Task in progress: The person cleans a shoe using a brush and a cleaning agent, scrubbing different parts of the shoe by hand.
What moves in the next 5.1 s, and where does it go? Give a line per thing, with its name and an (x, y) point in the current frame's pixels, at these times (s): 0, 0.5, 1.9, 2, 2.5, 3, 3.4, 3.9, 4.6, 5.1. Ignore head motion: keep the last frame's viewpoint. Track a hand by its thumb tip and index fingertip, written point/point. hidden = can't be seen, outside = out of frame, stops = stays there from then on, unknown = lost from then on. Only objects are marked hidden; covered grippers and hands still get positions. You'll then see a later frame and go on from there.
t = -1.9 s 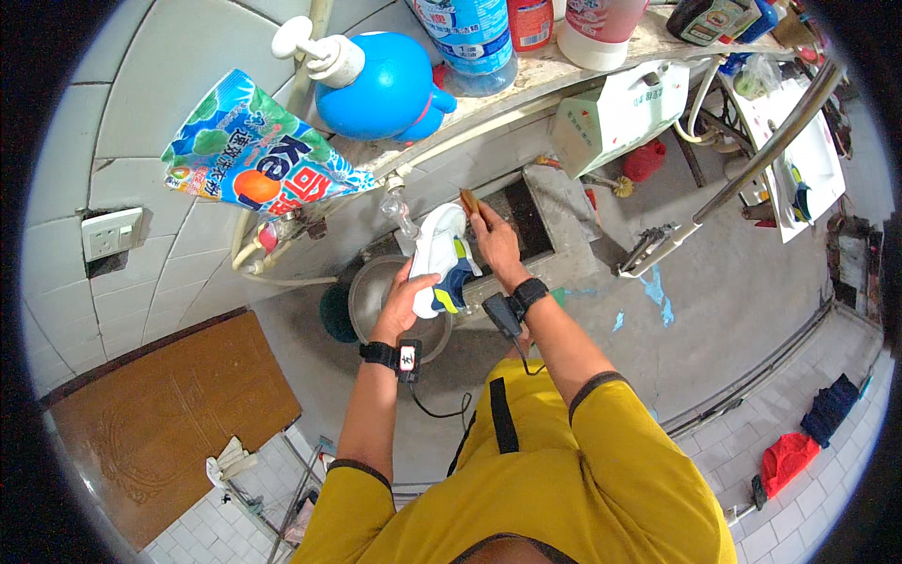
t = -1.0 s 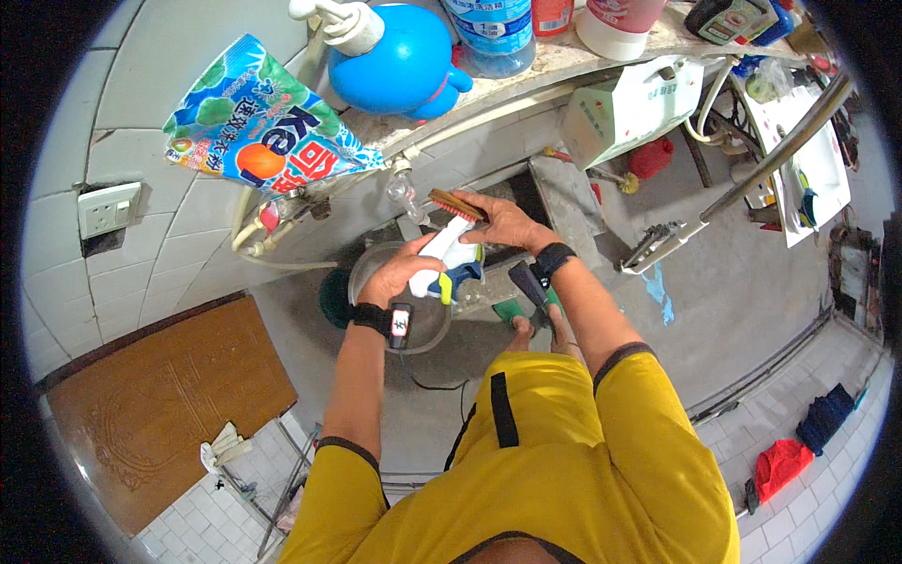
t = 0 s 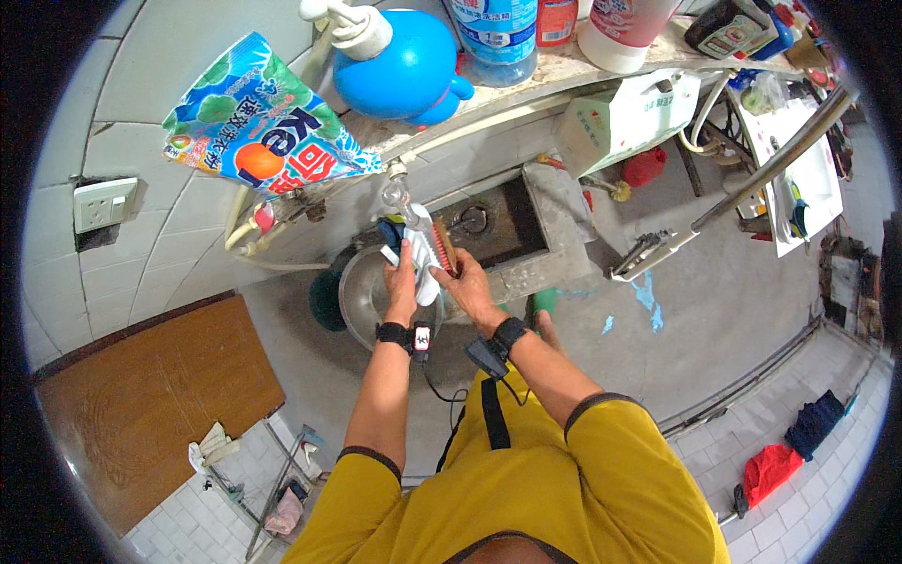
white sneaker with navy and lime trim: (414, 251) (439, 271) (430, 261) (430, 264) (437, 252) (428, 261) (432, 248) (427, 257) (426, 261) (428, 253)
wooden scrub brush with red bristles: (445, 250) (453, 224) (449, 225) (448, 216) (476, 221) (459, 206) (420, 250) (444, 218) (438, 234) (433, 230)
left hand: (414, 242)/(414, 248) (427, 259)/(423, 264) (422, 262)/(411, 249) (422, 263)/(412, 250) (428, 272)/(423, 249) (439, 286)/(423, 249) (440, 282)/(422, 243) (425, 282)/(414, 238) (434, 277)/(425, 250) (438, 268)/(428, 239)
right hand: (435, 268)/(448, 253) (453, 234)/(459, 213) (447, 233)/(452, 212) (445, 232)/(456, 204) (458, 231)/(464, 222) (466, 217)/(473, 191) (436, 254)/(429, 231) (451, 227)/(451, 206) (445, 242)/(440, 220) (440, 244)/(432, 220)

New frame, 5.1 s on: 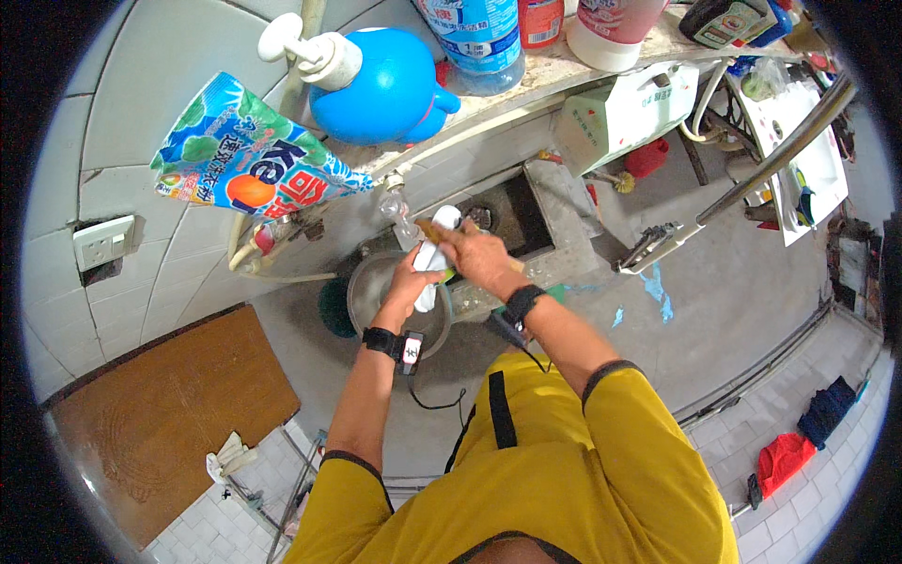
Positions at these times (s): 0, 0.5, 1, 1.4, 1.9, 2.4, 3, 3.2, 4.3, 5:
white sneaker with navy and lime trim: (434, 258) (451, 261) (454, 264) (443, 266) (450, 252) (444, 252) (439, 250) (461, 240) (444, 247) (430, 252)
wooden scrub brush with red bristles: (437, 235) (455, 222) (489, 248) (482, 257) (479, 263) (466, 267) (460, 252) (457, 251) (447, 250) (468, 226)
left hand: (445, 273)/(434, 243) (433, 283)/(435, 259) (435, 253)/(426, 247) (447, 255)/(424, 249) (417, 271)/(416, 268) (419, 234)/(439, 236) (442, 266)/(435, 249) (460, 257)/(452, 240) (427, 252)/(440, 245) (433, 264)/(427, 251)
right hand: (445, 250)/(436, 225) (460, 248)/(453, 215) (472, 266)/(484, 268) (461, 272)/(470, 278) (457, 281)/(462, 275) (449, 284)/(453, 276) (469, 265)/(472, 239) (468, 265)/(463, 234) (449, 258)/(450, 230) (469, 240)/(476, 219)

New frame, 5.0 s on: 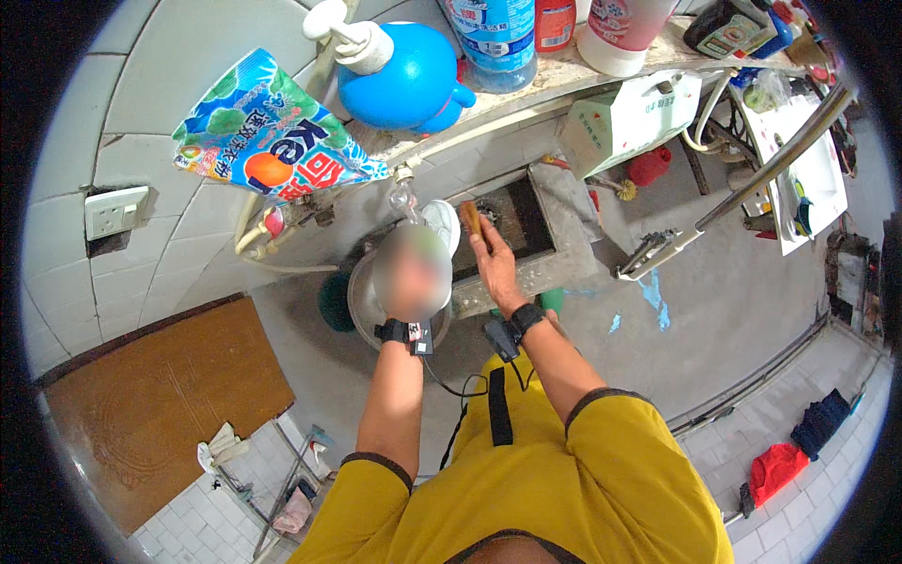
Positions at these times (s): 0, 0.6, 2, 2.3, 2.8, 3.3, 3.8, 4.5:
white sneaker with navy and lime trim: (435, 245) (438, 257) (415, 248) (406, 252) (400, 250) (440, 242) (436, 246) (433, 243)
wooden scrub brush with red bristles: (474, 223) (456, 220) (470, 219) (435, 246) (435, 246) (472, 217) (458, 216) (453, 261)
left hand: (437, 257)/(432, 245) (435, 253)/(442, 245) (446, 243)/(432, 260) (445, 251)/(439, 255) (443, 254)/(435, 266) (411, 241)/(428, 238) (430, 257)/(429, 244) (431, 254)/(418, 239)
right hand: (474, 236)/(482, 217) (460, 233)/(468, 209) (472, 233)/(467, 207) (445, 256)/(432, 233) (449, 256)/(433, 232) (472, 227)/(471, 206) (463, 226)/(463, 207) (451, 266)/(449, 241)

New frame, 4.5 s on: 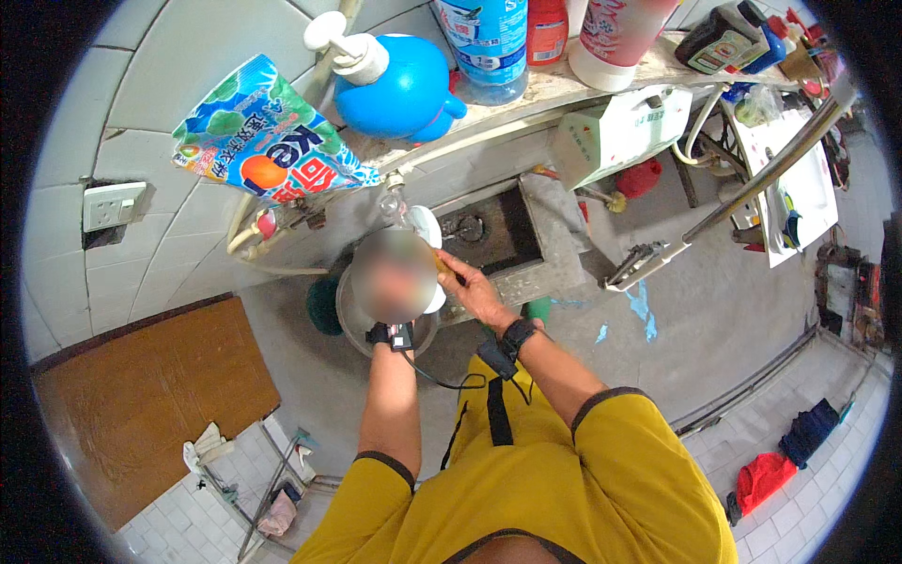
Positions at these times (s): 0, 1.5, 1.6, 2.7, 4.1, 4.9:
white sneaker with navy and lime trim: (423, 247) (433, 246) (441, 244) (437, 236) (449, 235) (427, 247)
wooden scrub brush with red bristles: (443, 265) (461, 248) (469, 247) (462, 260) (472, 252) (467, 285)
left hand: (421, 257)/(409, 242) (393, 231)/(415, 226) (397, 231)/(421, 225) (436, 246)/(437, 238) (435, 236)/(433, 241) (404, 230)/(434, 227)
right hand: (440, 271)/(440, 246) (452, 255)/(455, 256) (452, 255)/(455, 255) (457, 268)/(443, 246) (453, 248)/(453, 252) (445, 249)/(443, 266)

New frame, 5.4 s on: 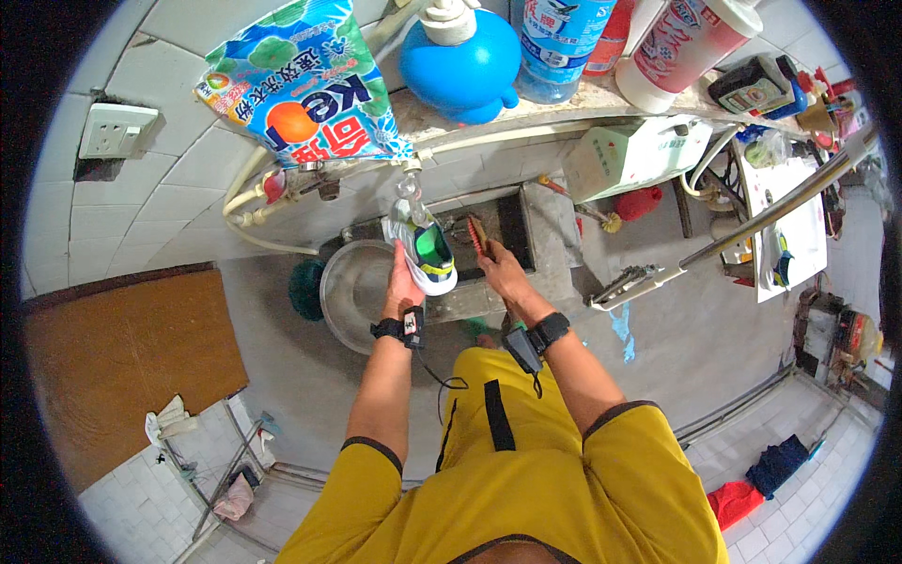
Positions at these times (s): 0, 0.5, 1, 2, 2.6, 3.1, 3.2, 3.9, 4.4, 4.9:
white sneaker with navy and lime trim: (423, 250) (428, 234) (414, 234) (409, 220) (407, 241) (428, 234) (440, 231) (432, 242) (429, 240) (429, 234)
wooden scrub brush with red bristles: (478, 238) (507, 237) (503, 241) (466, 230) (442, 219) (448, 232) (460, 209) (448, 212) (472, 211) (487, 242)
left hand: (401, 235)/(427, 226) (407, 225)/(419, 213) (420, 248)/(409, 226) (428, 244)/(380, 220) (425, 257)/(388, 222) (441, 252)/(404, 208) (447, 252)/(412, 207) (442, 265)/(419, 213) (428, 265)/(414, 218) (411, 253)/(399, 235)
right hand: (481, 253)/(491, 236) (511, 255)/(513, 237) (507, 259)/(509, 241) (460, 251)/(465, 237) (442, 227)/(441, 206) (453, 240)/(450, 217) (461, 228)/(460, 207) (454, 225)/(456, 205) (454, 222)/(463, 211) (470, 233)/(478, 239)

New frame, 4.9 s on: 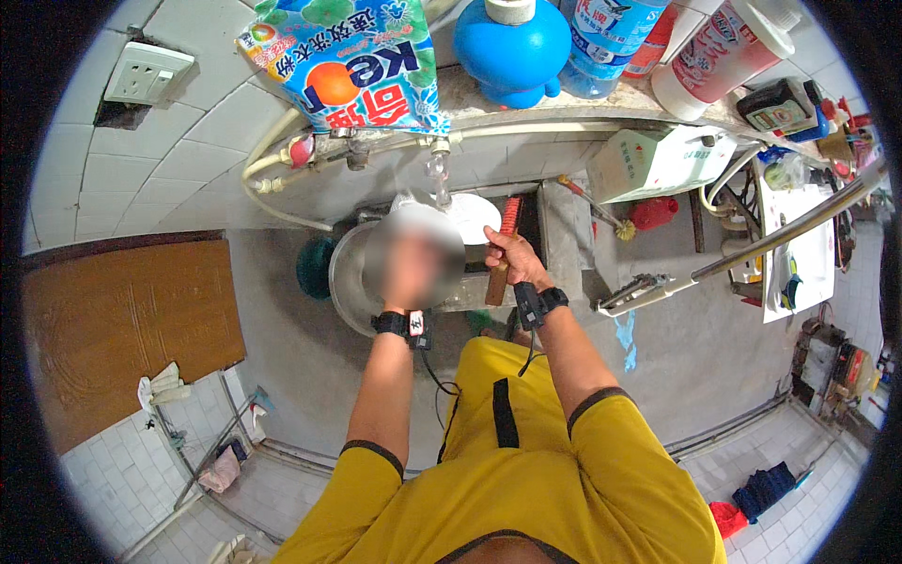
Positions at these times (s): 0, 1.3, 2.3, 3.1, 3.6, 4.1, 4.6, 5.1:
white sneaker with navy and lime trim: (451, 223) (460, 227) (467, 245) (452, 254) (439, 255) (454, 244) (460, 232) (469, 201)
wooden scrub brush with red bristles: (506, 235) (500, 222) (493, 195) (470, 212) (465, 216) (463, 231) (483, 204) (506, 213)
left hand: (432, 239)/(421, 222) (464, 239)/(450, 214) (465, 260)/(455, 220) (450, 271)/(442, 230) (442, 269)/(431, 230) (430, 225)/(441, 218) (435, 210)/(449, 210) (461, 185)/(467, 182)
right hand: (491, 225)/(498, 232) (493, 242)/(507, 221) (489, 210)/(489, 194) (470, 224)/(473, 205) (470, 222)/(473, 206) (470, 246)/(471, 224) (486, 220)/(489, 201) (513, 224)/(520, 205)

